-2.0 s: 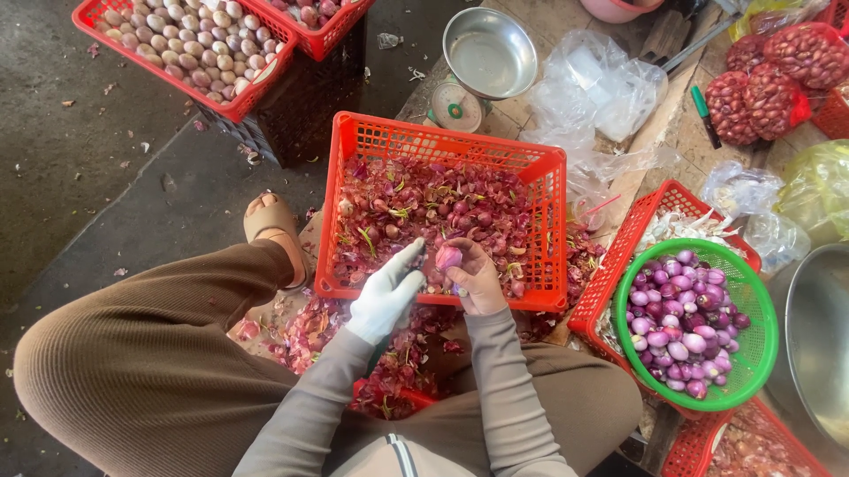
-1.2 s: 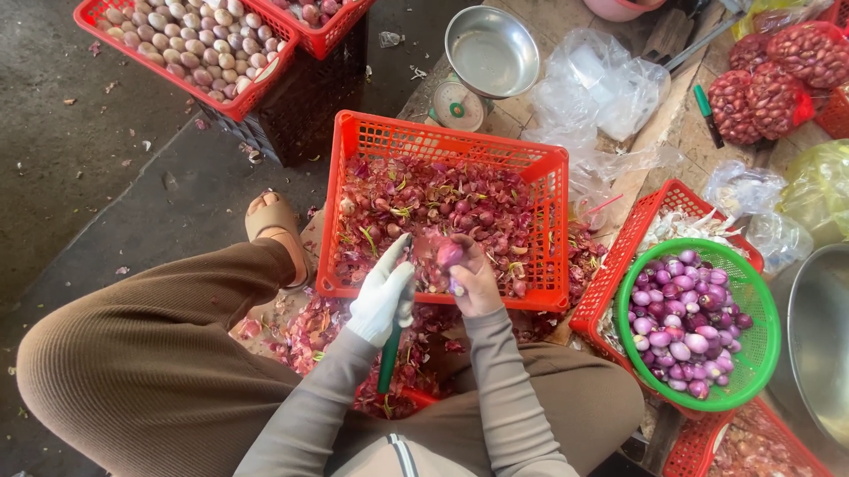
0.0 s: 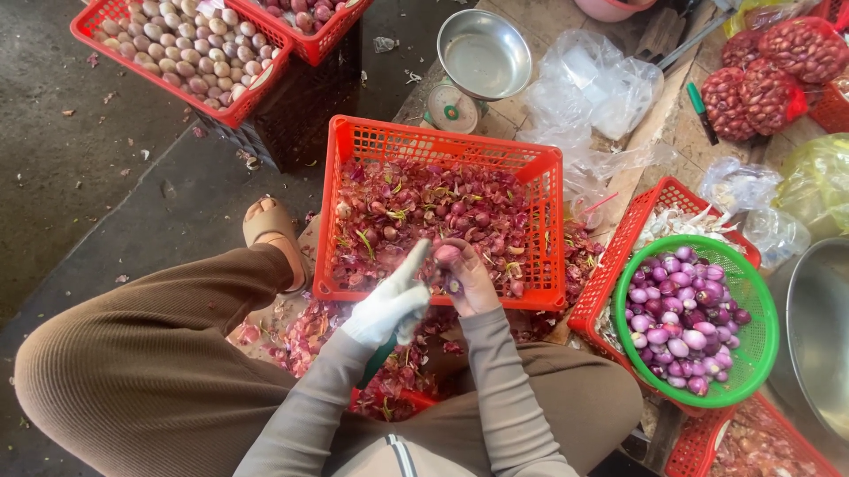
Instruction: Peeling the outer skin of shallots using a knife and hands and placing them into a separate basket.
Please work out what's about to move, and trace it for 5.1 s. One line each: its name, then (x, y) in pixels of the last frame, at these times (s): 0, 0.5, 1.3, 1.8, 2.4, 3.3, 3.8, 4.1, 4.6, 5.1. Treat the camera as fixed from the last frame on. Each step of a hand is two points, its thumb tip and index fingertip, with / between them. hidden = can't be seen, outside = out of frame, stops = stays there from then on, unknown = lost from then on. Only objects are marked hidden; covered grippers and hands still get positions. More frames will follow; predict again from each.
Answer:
green-handled knife: (390, 338) (421, 285) (395, 326) (406, 315) (399, 325) (400, 326) (399, 333) (397, 334) (400, 329) (405, 333)
left hand: (428, 293)/(419, 238) (428, 295)/(434, 250) (414, 277)/(412, 240) (430, 299)/(428, 250) (425, 289)/(428, 247) (436, 301)/(439, 252) (414, 274)/(411, 240) (425, 282)/(416, 233) (414, 276)/(407, 239) (422, 279)/(417, 243)
right hand: (451, 255)/(446, 236) (457, 249)/(447, 253) (450, 257)/(437, 245) (431, 276)/(441, 243) (432, 273)/(439, 244) (435, 274)/(440, 243) (447, 270)/(448, 237) (435, 271)/(447, 240) (433, 270)/(454, 246) (444, 263)/(452, 241)

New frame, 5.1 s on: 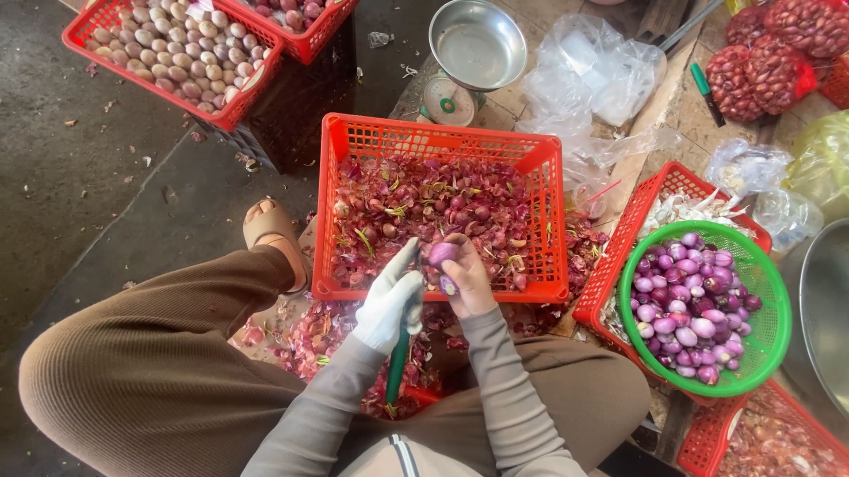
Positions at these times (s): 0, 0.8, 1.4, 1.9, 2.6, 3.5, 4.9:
green-handled knife: (402, 331) (382, 309) (378, 306) (383, 301) (358, 289) (372, 295) (400, 323)
large purple shallot: (443, 253) (453, 242) (645, 278) hidden hidden hidden hidden
small peeled shallot: (448, 285) (470, 278) (658, 306) hidden hidden hidden hidden
left hand: (417, 276)/(411, 240) (388, 254)/(368, 218) (382, 255)/(365, 222) (392, 269)/(379, 230) (366, 254)/(347, 219) (378, 257)/(366, 226) (428, 290)/(408, 237)
right hand: (441, 259)/(448, 237) (470, 243)/(453, 220) (677, 299)/(672, 275) (629, 258)/(641, 243) (713, 300)/(733, 279) (665, 318)/(669, 300) (441, 261)/(448, 242)

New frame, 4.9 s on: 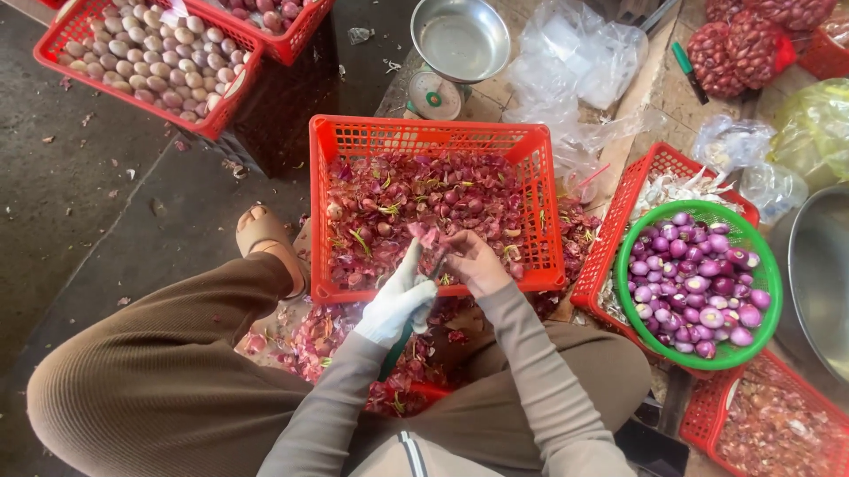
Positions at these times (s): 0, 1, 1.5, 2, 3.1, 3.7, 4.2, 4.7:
green-handled knife: (409, 323) (408, 332) (404, 333) (390, 324) (394, 315) (409, 325) (407, 325) (412, 315)
small dark purple shallot: (446, 252) (443, 258) (433, 268) (433, 265) (432, 263) (445, 260) stops
left hand: (434, 288)/(410, 238) (435, 296)/(429, 252) (426, 282)/(423, 266) (404, 264)/(396, 238) (398, 263)/(380, 233) (436, 297)/(429, 250) (434, 296)/(426, 248) (433, 293)/(433, 251)
right hand: (443, 259)/(448, 240) (447, 263)/(448, 245) (438, 271)/(436, 254) (441, 264)/(432, 243) (443, 264)/(434, 243) (440, 271)/(444, 245) stops

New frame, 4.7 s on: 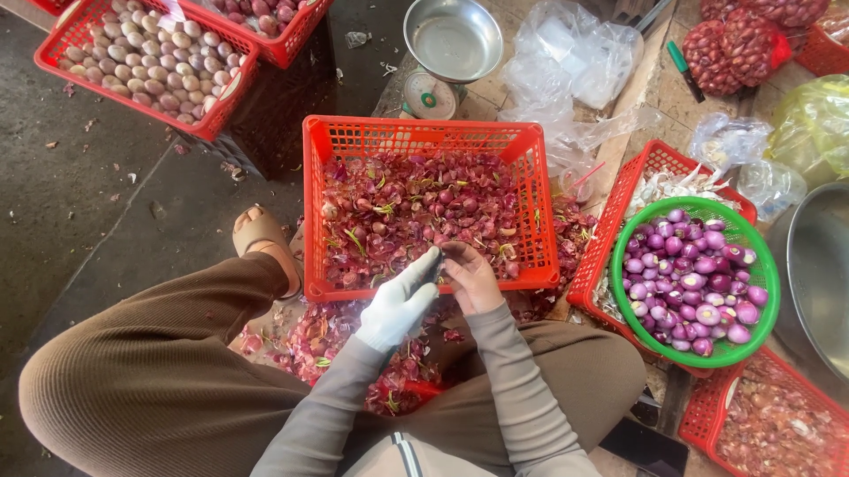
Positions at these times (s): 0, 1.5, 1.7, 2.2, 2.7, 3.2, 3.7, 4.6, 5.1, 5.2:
green-handled knife: (410, 311) (389, 314) (389, 318) (392, 313) (386, 312) (387, 308) (397, 322) (388, 328) (395, 325) (396, 325)
round reddish-purple shallot: hidden hidden hidden hidden hidden (411, 254) (433, 242) (428, 250) stops
left hand: (430, 289)/(430, 248) (396, 260)/(376, 236) (394, 262)/(378, 239) (395, 260)/(378, 237) (386, 259)/(371, 238) (384, 259)/(370, 238) (421, 277)/(411, 237) (415, 276)/(404, 231) (417, 270)/(408, 242) (416, 272)/(407, 246)
right hand: (443, 260)/(444, 241) (475, 229)/(466, 220) (470, 237)/(474, 238) (479, 225)/(480, 197) (403, 233)/(411, 186) (414, 268)/(406, 246) (430, 254)/(435, 229) (438, 248)/(428, 228) (423, 256)/(426, 237) (421, 256)/(424, 238)

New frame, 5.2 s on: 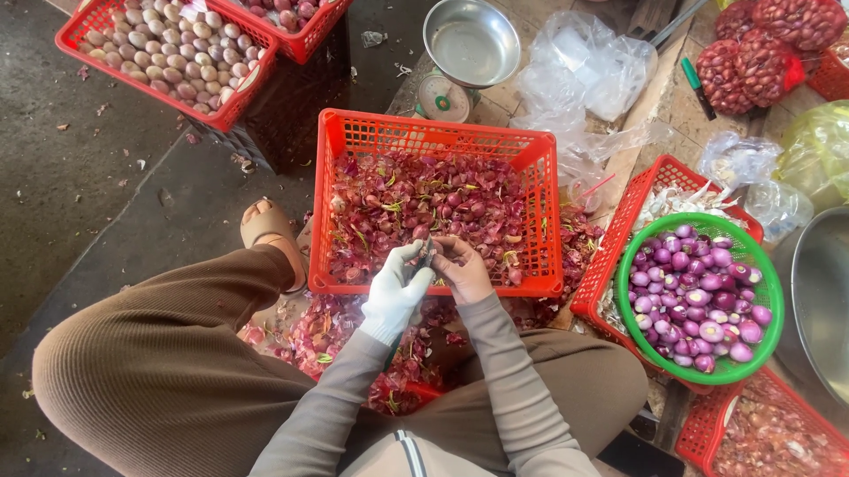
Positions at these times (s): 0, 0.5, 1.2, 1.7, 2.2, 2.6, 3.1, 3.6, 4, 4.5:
green-handled knife: (402, 322) (389, 318) (408, 302) (396, 322) (403, 324) (393, 319) (413, 293) (394, 332) (394, 314) (418, 288)
left hand: (425, 270)/(417, 245) (415, 262)/(414, 244) (429, 272)/(419, 234) (422, 264)/(398, 223) (415, 266)/(421, 237) (413, 264)/(406, 233) (437, 291)/(432, 240) (430, 282)/(414, 232) (401, 257)/(386, 219) (430, 290)/(430, 242)
right hand: (430, 255)/(434, 237) (432, 264)/(424, 236) (438, 247)/(434, 232) (447, 251)/(442, 231) (440, 254)/(440, 235) (440, 257)/(439, 235) (448, 249)/(443, 234) stops

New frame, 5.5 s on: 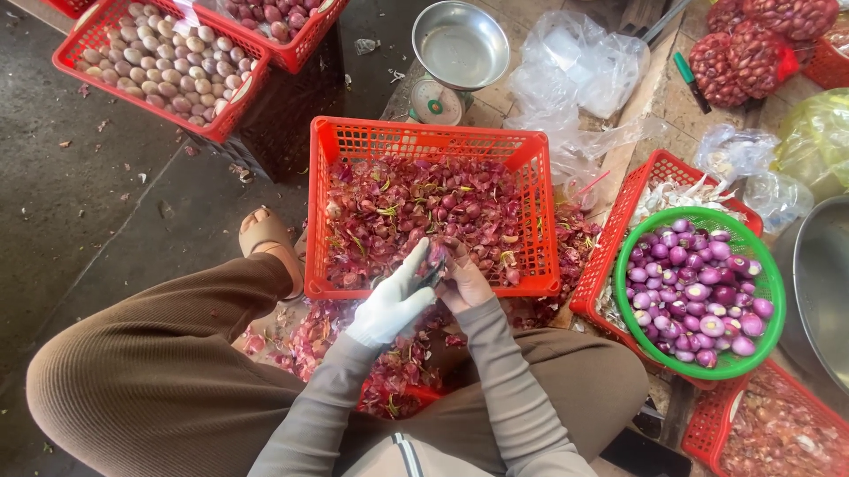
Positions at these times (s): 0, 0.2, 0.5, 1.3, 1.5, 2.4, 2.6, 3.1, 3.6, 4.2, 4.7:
green-handled knife: (414, 294) (413, 292) (396, 315) (396, 320) (395, 319) (394, 325) (409, 302) (416, 293) (389, 310) stops
small dark purple shallot: hidden hidden hidden hidden hidden hidden hidden hidden (463, 279) (619, 273) hidden
round reddish-purple shallot: (438, 254) (438, 255) (424, 259) (426, 261) (426, 262) (442, 255) (444, 252) (443, 251) (442, 254) (785, 299) (785, 299)
left hand: (428, 298)/(421, 240) (428, 289)/(425, 244) (398, 263)/(387, 231) (402, 265)/(394, 235) (406, 269)/(396, 235) (405, 271)/(400, 235) (435, 291)/(436, 241) (436, 294)/(439, 247) (397, 259)/(385, 224) (401, 266)/(377, 228) (392, 269)/(378, 230)
right hand: (447, 255)/(449, 241) (444, 255)/(447, 243) (428, 261)/(426, 233) (434, 266)/(429, 240) (434, 269)/(434, 247) (442, 267)/(448, 239) (443, 263)/(450, 237) (447, 254)/(444, 233) (452, 257)/(438, 229) (655, 258)/(660, 244) (648, 267)/(641, 255)

